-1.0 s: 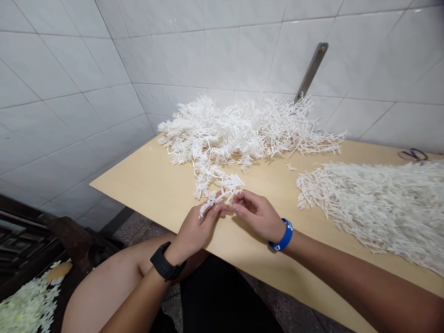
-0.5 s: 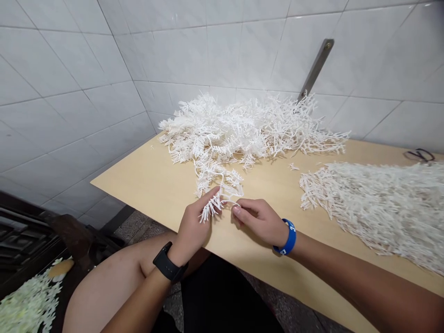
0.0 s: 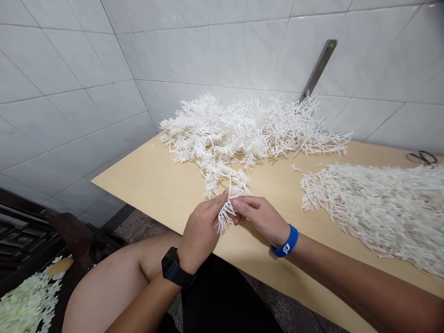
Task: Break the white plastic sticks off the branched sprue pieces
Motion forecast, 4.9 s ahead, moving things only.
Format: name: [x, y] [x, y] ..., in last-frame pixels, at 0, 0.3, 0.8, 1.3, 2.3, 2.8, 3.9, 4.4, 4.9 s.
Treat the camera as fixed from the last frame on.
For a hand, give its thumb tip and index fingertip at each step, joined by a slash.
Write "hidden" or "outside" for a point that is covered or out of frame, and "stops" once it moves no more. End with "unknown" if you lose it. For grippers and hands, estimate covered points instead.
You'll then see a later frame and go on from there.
large white branched plastic sprue: [226, 191] [227, 191] [224, 191] [216, 190] [214, 189] [221, 189] [218, 188] [210, 186] [220, 189]
left hand: [223, 212]/[230, 189] [221, 207]/[220, 183] [225, 205]/[238, 200] [210, 193]/[225, 193] [211, 194]/[227, 193] [223, 203]/[236, 195] [221, 201]/[234, 192] [205, 191]/[222, 193] [225, 204]/[238, 208]
right hand: [231, 202]/[230, 214] [231, 201]/[228, 207] [225, 211]/[223, 218] [243, 203]/[235, 206] [235, 203]/[246, 214] [220, 215]/[227, 225] [223, 214]/[223, 220] [239, 210]/[239, 220] [223, 216]/[238, 229]

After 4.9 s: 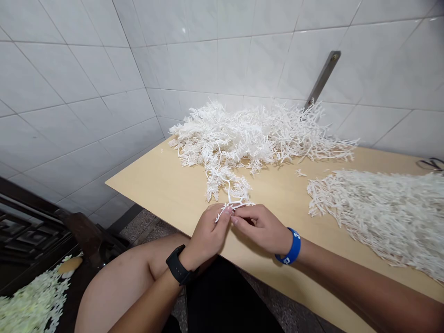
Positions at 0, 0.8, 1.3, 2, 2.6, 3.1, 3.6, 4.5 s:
large white branched plastic sprue: [228, 192] [227, 192] [213, 184] [211, 183] [222, 190] [227, 189] [225, 189] [222, 189]
left hand: [234, 208]/[246, 212] [231, 206]/[244, 199] [203, 188]/[215, 192] [203, 189]/[213, 194] [227, 202]/[235, 214] [241, 217]/[235, 189] [233, 206]/[239, 192] [230, 204]/[237, 192]
right hand: [231, 219]/[247, 233] [227, 224]/[232, 234] [244, 217]/[241, 222] [294, 175]/[296, 173] [239, 192]/[237, 192] [231, 205]/[233, 207] [231, 200]/[230, 214] [232, 200]/[231, 207]

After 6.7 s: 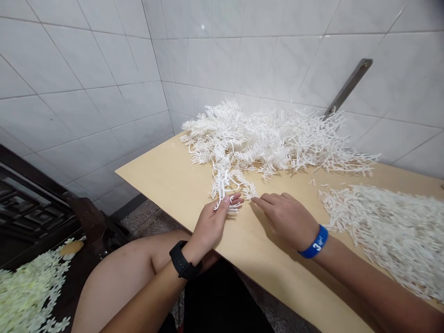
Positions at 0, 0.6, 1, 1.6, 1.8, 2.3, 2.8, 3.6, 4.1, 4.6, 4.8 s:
large white branched plastic sprue: [230, 189] [234, 192] [228, 187] [233, 193] [234, 193] [226, 184] [210, 183] [209, 182] [220, 184] [229, 187] [233, 182]
left hand: [230, 195]/[240, 196] [237, 202]/[247, 207] [227, 192]/[236, 205] [238, 202]/[248, 198] [235, 202]/[245, 209] [224, 192]/[230, 195] [192, 186]/[197, 176] [187, 189]/[195, 178] [212, 195]/[223, 204] [233, 207]/[242, 206] [226, 198]/[225, 177]
right hand: [266, 210]/[253, 206] [241, 220]/[245, 237] [253, 223]/[259, 238] [238, 223]/[240, 224] [240, 225]/[252, 243] [262, 218]/[242, 215] [237, 229]/[224, 214] [243, 196]/[240, 193] [302, 194]/[300, 188] [247, 194]/[244, 197] [249, 196]/[243, 191]

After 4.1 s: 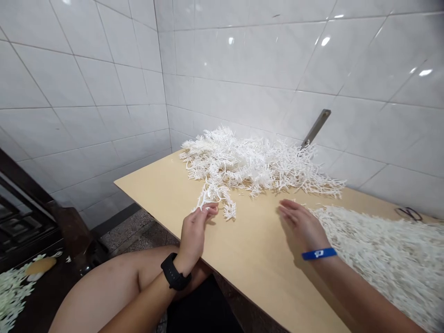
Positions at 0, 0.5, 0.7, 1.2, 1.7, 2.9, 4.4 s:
large white branched plastic sprue: [215, 197] [223, 201] [226, 196] [231, 193] [237, 189] [222, 182] [221, 193]
small white branched plastic sprue: hidden [237, 217] [240, 216] [237, 224] [237, 223] [233, 214] [247, 219]
left hand: [207, 207]/[217, 216] [225, 218]/[233, 218] [220, 210]/[219, 192] [234, 190]/[227, 172] [228, 169]/[228, 170] [232, 191]/[220, 183] [209, 189]/[205, 184]
right hand: [284, 210]/[282, 206] [238, 209]/[235, 211] [239, 210]/[234, 205] [234, 213]/[231, 215] [235, 209]/[240, 221] [235, 218]/[234, 220] [260, 212]/[245, 204]

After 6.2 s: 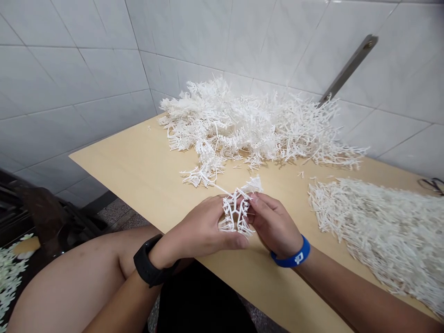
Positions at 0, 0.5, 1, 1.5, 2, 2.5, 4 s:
small white branched plastic sprue: [238, 206] [222, 190] [237, 199] [226, 192] [231, 197] [224, 185] [217, 185]
left hand: [253, 233]/[253, 218] [217, 181]/[224, 200] [233, 196]/[243, 202] [218, 183]/[228, 196] [228, 192]/[235, 208] [222, 185]/[235, 191] [218, 184]/[233, 188]
right hand: [250, 196]/[242, 211] [249, 202]/[255, 222] [236, 208]/[241, 216] [240, 210]/[261, 225] [234, 213]/[240, 226] [235, 211]/[251, 218] [239, 205]/[260, 221]

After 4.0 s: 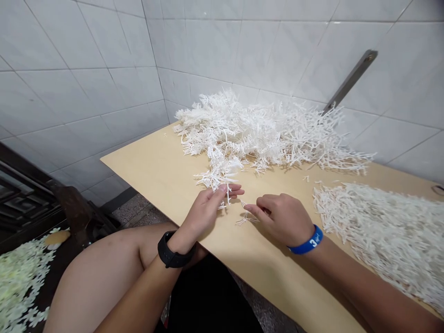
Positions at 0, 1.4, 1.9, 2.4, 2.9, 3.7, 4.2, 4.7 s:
small white branched plastic sprue: [228, 185] [255, 206] [254, 201] [227, 203] [224, 203] [221, 205] [213, 196] [224, 208]
left hand: [229, 184]/[241, 188] [249, 212]/[257, 195] [245, 225]/[253, 194] [239, 196]/[252, 190] [236, 193]/[248, 192] [236, 195]/[250, 194] [226, 183]/[238, 195] [238, 195]/[251, 196]
right hand: [246, 204]/[266, 220] [253, 197]/[258, 213] [264, 193]/[259, 204] [250, 197]/[240, 208] [246, 204]/[247, 212] [241, 209]/[240, 217] [256, 212]/[260, 225] [242, 208]/[250, 222]

